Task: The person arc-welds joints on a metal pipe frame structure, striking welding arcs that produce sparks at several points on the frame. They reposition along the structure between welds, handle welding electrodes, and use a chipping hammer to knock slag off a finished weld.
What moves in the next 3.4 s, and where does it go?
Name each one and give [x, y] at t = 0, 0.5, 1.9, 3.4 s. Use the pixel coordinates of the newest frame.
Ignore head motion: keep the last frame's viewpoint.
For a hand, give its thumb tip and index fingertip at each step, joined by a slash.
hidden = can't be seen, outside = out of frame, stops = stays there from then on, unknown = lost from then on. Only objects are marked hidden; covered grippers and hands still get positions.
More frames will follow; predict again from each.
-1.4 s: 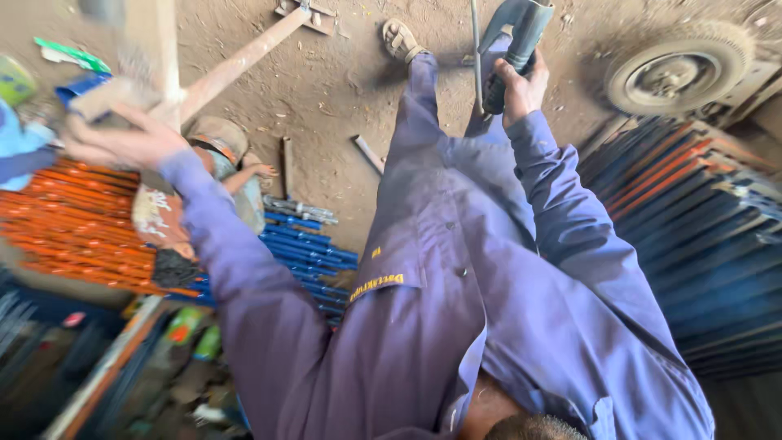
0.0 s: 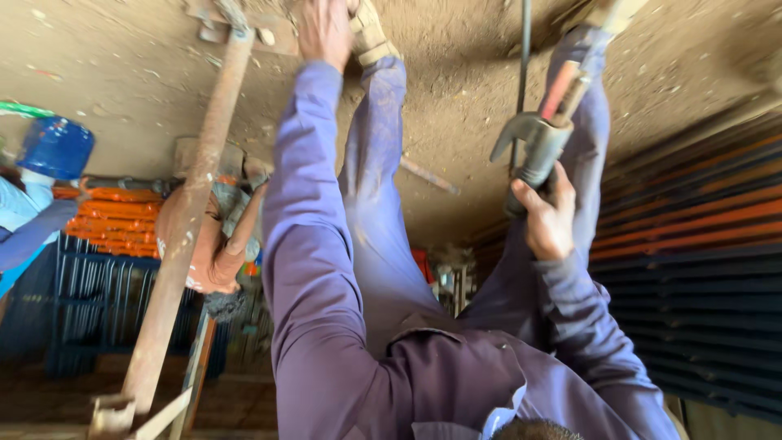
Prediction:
welding electrode holder with cable: [544, 141] [695, 114] hidden hidden
left hand: [341, 15]/outside [385, 158]/[364, 141] unknown
right hand: [517, 181]/[525, 164] [631, 161]/[646, 135] unknown

